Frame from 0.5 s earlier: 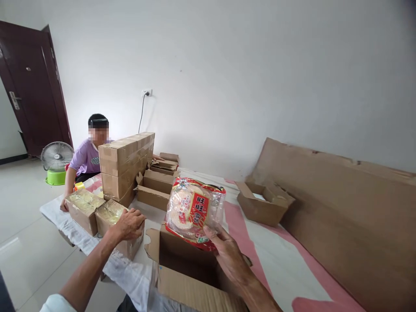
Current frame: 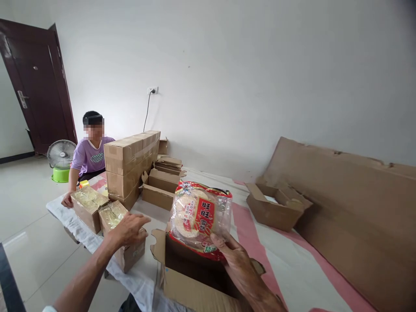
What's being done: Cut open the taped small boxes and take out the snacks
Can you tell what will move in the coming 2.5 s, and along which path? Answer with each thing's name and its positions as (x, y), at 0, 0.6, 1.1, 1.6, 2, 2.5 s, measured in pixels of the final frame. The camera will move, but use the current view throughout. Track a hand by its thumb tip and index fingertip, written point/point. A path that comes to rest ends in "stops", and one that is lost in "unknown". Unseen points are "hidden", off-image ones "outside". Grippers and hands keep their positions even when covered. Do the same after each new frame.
red and clear rice cracker bag: (200, 218) (192, 199) (193, 210) (197, 191) (193, 193) (196, 197)
small taped cardboard box: (121, 236) (131, 226) stops
left hand: (145, 235)/(152, 225) (180, 203)/(177, 201) (184, 214)/(177, 205) (187, 201)/(183, 192) (185, 203)/(179, 200) (184, 205)/(176, 200)
right hand: (210, 235)/(203, 224) (215, 212)/(202, 206) (210, 220)/(201, 219) (212, 212)/(206, 200) (207, 214)/(202, 204) (213, 225)/(212, 211)

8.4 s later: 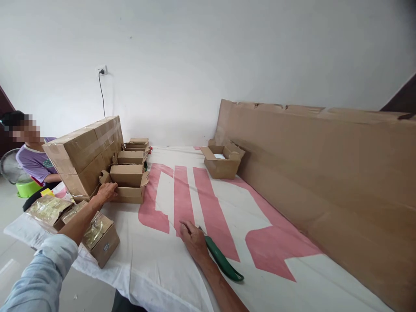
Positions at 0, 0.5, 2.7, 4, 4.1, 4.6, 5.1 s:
small taped cardboard box: (94, 234) (94, 234) (125, 259) (128, 256) (128, 253) stops
left hand: (115, 193)/(118, 189) (92, 253)/(111, 214) (110, 240)/(109, 244) (110, 243)/(108, 243) (111, 243)/(108, 246) (109, 237)/(107, 243) (109, 243)/(107, 235)
right hand: (182, 224)/(177, 224) (181, 228)/(178, 227) (181, 234)/(181, 232) (166, 239)/(164, 228) (166, 240)/(164, 228) (165, 244)/(163, 229) (165, 244)/(164, 227)

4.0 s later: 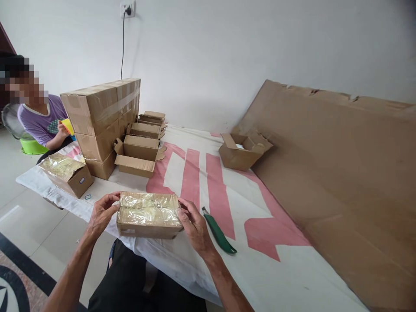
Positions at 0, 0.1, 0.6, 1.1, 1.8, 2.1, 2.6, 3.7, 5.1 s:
small taped cardboard box: (150, 216) (149, 214) (149, 215) (150, 213) (149, 213) (152, 214) (157, 208) stops
green utility knife: (219, 233) (219, 233) (219, 233) (219, 233) (219, 233) (217, 231) (214, 227) (168, 196) (180, 197)
left hand: (124, 204)/(120, 204) (124, 204)/(119, 206) (122, 199)/(119, 204) (123, 203)/(120, 197) (127, 203)/(125, 201) (128, 209)/(132, 201) (133, 203)/(137, 195) (133, 214)/(138, 197) (134, 210)/(137, 194)
right hand: (179, 208)/(175, 198) (178, 208)/(175, 198) (177, 211)/(175, 199) (177, 212)/(175, 198) (177, 214)/(177, 198) (198, 216)/(196, 209) (215, 233)/(215, 232) (170, 197)/(165, 199) (183, 194)/(183, 200)

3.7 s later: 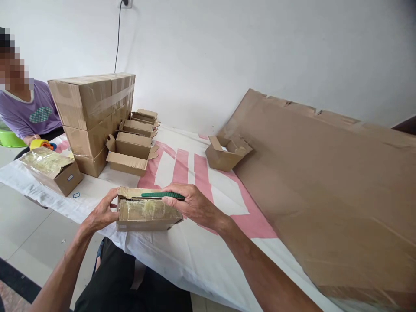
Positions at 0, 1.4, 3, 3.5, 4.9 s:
green utility knife: (162, 196) (172, 196) (171, 193) (189, 199) (218, 192)
left hand: (124, 214)/(130, 196) (125, 210)/(129, 193) (125, 212)/(129, 194) (128, 214)/(134, 195) (125, 210)/(130, 185)
right hand: (164, 197)/(158, 199) (176, 193)/(175, 200) (176, 194)/(173, 199) (192, 198)/(189, 203) (224, 202)/(215, 194)

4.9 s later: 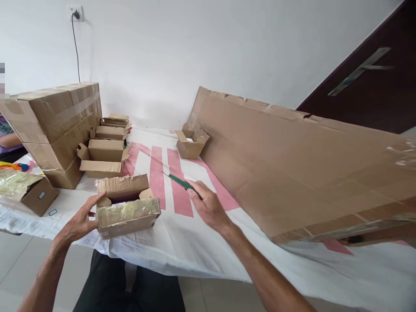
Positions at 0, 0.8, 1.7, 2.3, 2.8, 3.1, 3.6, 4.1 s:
small taped cardboard box: (127, 210) (125, 210) (126, 213) (131, 217) (130, 214) (130, 215) (133, 216) (137, 218)
green utility knife: (181, 183) hidden hidden hidden hidden hidden hidden (178, 227)
left hand: (103, 218)/(106, 192) (105, 217)/(106, 192) (112, 210)/(107, 194) (108, 204)/(108, 195) (94, 203)/(93, 192) (102, 210)/(102, 198) (113, 233)/(106, 197) (117, 241)/(111, 199)
right hand: (187, 190)/(180, 185) (139, 214)/(136, 201) (140, 206)/(141, 196) (160, 203)/(152, 191) (163, 201)/(154, 202) (148, 206)/(149, 212) (135, 224)/(139, 216) (134, 221)/(142, 219)

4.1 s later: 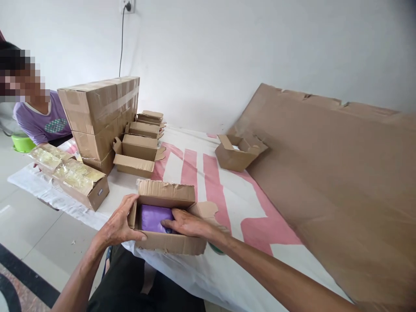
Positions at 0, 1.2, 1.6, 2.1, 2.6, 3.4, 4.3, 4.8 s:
small taped cardboard box: (169, 220) (167, 216) (171, 218) (181, 222) stops
purple soft packet: (158, 219) (178, 213) (192, 202) (178, 201) (167, 179) (165, 172) (173, 165) (168, 168)
left hand: (147, 239)/(143, 195) (141, 228)/(139, 190) (138, 204)/(133, 182) (161, 189)/(154, 172) (157, 174)/(150, 161) (149, 163)/(151, 165) (163, 173)/(162, 163) (157, 173)/(156, 165)
right hand: (162, 221)/(172, 222) (181, 205)/(180, 206) (191, 191)/(186, 181) (176, 185)/(173, 171) (169, 192)/(165, 173) (175, 165)/(170, 160) (176, 163)/(170, 153) (175, 163)/(165, 155)

